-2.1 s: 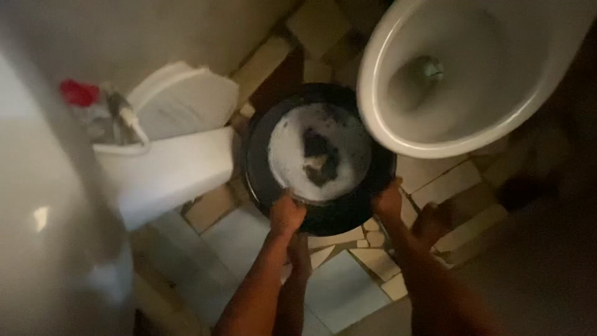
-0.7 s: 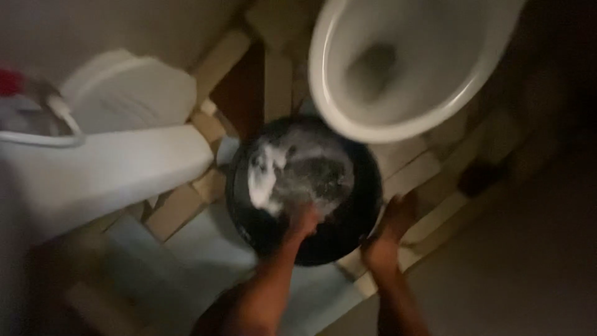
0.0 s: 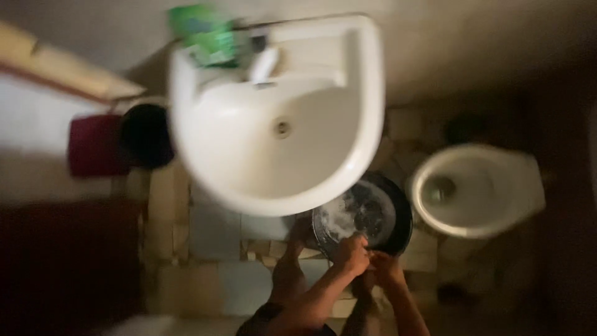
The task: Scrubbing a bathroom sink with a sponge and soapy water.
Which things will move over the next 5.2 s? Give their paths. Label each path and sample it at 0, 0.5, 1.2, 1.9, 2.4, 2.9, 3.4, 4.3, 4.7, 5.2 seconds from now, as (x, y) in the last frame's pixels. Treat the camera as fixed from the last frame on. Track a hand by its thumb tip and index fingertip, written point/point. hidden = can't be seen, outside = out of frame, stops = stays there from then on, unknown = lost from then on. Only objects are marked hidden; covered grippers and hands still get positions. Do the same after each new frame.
small whitish sponge: hidden hidden (214, 260) (102, 243) (100, 206) (123, 179) (150, 177) (105, 171) (12, 165) outside
purple plastic bowl: hidden hidden (174, 139) (174, 139) (174, 139) (174, 139) (172, 137) (130, 134) (34, 107) (14, 93)
left hand: (366, 253)/(365, 243) (346, 284)/(335, 279) (197, 251)/(207, 250) (96, 239)/(106, 239) (91, 202)/(105, 206) (119, 176)/(126, 181) (144, 174)/(152, 176) (96, 170)/(104, 168) (9, 161)/(10, 167) outside
right hand: (373, 262)/(369, 256) (370, 235)/(381, 239) (212, 253)/(213, 245) (117, 181)/(131, 179) (132, 135)/(138, 134) (128, 115)/(135, 106) (175, 133)/(182, 130) (141, 123)/(144, 116) (47, 98)/(63, 103) (43, 106)/(54, 116)

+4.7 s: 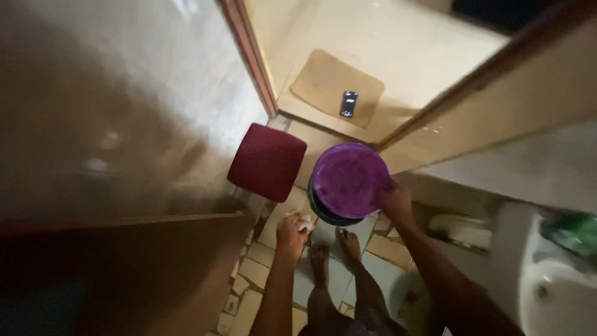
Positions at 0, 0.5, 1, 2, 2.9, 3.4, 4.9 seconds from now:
small whitish sponge: (303, 222) (336, 236) (439, 299) outside outside (485, 333) outside
purple plastic bowl: (351, 180) (418, 209) outside outside outside outside outside
left hand: (303, 216)/(300, 223) (330, 221)/(333, 227) (442, 285)/(444, 290) outside outside (491, 327)/(487, 328) outside
right hand: (378, 185)/(378, 189) (451, 242)/(443, 247) outside outside outside outside outside

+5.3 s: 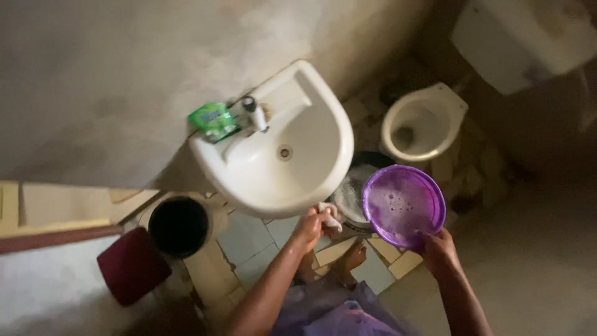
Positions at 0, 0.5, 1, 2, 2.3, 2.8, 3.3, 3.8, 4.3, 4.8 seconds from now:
small whitish sponge: (329, 216) (269, 203) (246, 190) (254, 182) (249, 178) (219, 195) (218, 206) (217, 218) (235, 188) (272, 155)
purple plastic bowl: (403, 205) (335, 172) (301, 156) (289, 150) (282, 150) stops
left hand: (329, 211)/(335, 212) (265, 193)/(273, 195) (242, 182)/(242, 183) (248, 177)/(249, 180) (245, 172)/(245, 176) (229, 189)/(225, 186) (216, 205)/(220, 200) (207, 218)/(214, 207) (222, 184)/(227, 178) (213, 156)/(215, 153)
right hand: (420, 229)/(418, 222) (352, 191)/(348, 182) (318, 163)/(317, 162) (293, 156)/(302, 146) (249, 164)/(248, 165) (213, 196)/(214, 190) (210, 209)/(216, 200) (220, 215)/(226, 207) (240, 189)/(244, 180) (275, 151)/(275, 150)

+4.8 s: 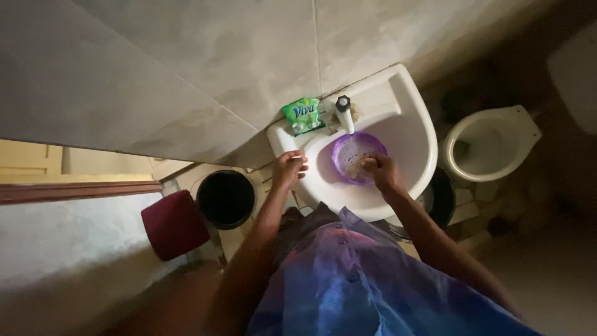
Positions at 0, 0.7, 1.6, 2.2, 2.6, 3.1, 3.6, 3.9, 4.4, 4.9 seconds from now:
small whitish sponge: (359, 167) (381, 183) (359, 181) (372, 186) (370, 181) (372, 165) (339, 167) (262, 191) (161, 214) (152, 181)
green detergent packet: (303, 115) (305, 114) (318, 114) (313, 117) (283, 142) (242, 210) (202, 260) (171, 267) (133, 256) (125, 235)
left hand: (304, 159)/(303, 154) (298, 116)/(290, 118) (309, 114)/(307, 113) (298, 120)/(294, 120) (272, 146)/(271, 148) (237, 225)/(236, 225) (201, 276)/(204, 278) (169, 280)/(174, 288) (124, 269)/(131, 272) (113, 244)/(115, 245)
right hand: (363, 164)/(363, 162) (387, 180)/(387, 180) (365, 178)/(364, 177) (378, 182)/(377, 182) (377, 178)/(375, 177) (377, 158)/(375, 156) (342, 161)/(342, 156) (268, 184)/(266, 179) (161, 205)/(162, 204) (150, 171)/(156, 171)

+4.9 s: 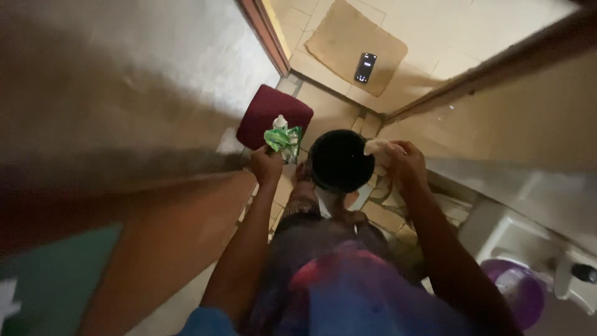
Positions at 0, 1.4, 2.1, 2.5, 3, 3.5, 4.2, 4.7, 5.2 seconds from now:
small whitish sponge: (379, 149) (312, 109) (326, 121) (324, 108) (355, 139) (403, 203) (450, 330) outside outside
green detergent packet: (283, 140) (264, 126) (259, 122) (255, 119) stops
left hand: (278, 147)/(275, 147) (259, 127)/(258, 131) (252, 124)/(248, 119) (258, 105)/(256, 101) (283, 120)/(281, 115) (333, 165)/(333, 156) (379, 233)/(382, 223) (454, 277)/(454, 263) (399, 289)/(384, 276)
right hand: (393, 145)/(389, 144) (315, 107)/(316, 107) (328, 116)/(328, 118) (326, 102)/(325, 103) (368, 132)/(364, 130) (419, 203)/(410, 198) outside outside outside

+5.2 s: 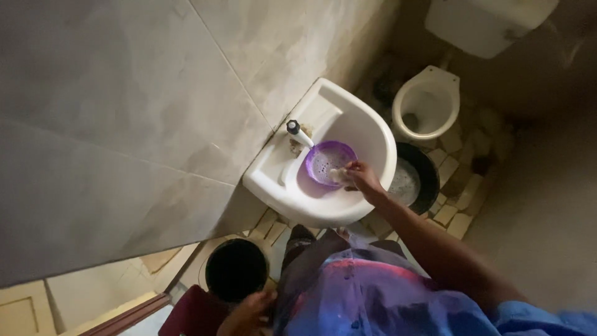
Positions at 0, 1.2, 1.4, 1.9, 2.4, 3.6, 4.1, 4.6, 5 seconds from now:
small whitish sponge: (340, 175) (331, 170) (333, 162) (328, 173) (325, 158) (272, 133) (266, 143) (260, 152) (268, 162)
left hand: (274, 293)/(276, 294) (293, 207)/(284, 196) (313, 204)/(295, 190) (300, 186)/(279, 169) (300, 194)/(280, 171) (296, 186)/(270, 199) (295, 185)/(268, 199) (294, 188)/(268, 202) (290, 186)/(263, 200)
right hand: (346, 167)/(345, 168) (333, 177)/(334, 175) (332, 164)/(331, 159) (333, 177)/(333, 179) (330, 169)/(326, 167) (264, 153)/(260, 155) (262, 148)/(257, 148) (257, 154)/(253, 155) (267, 159)/(266, 164)

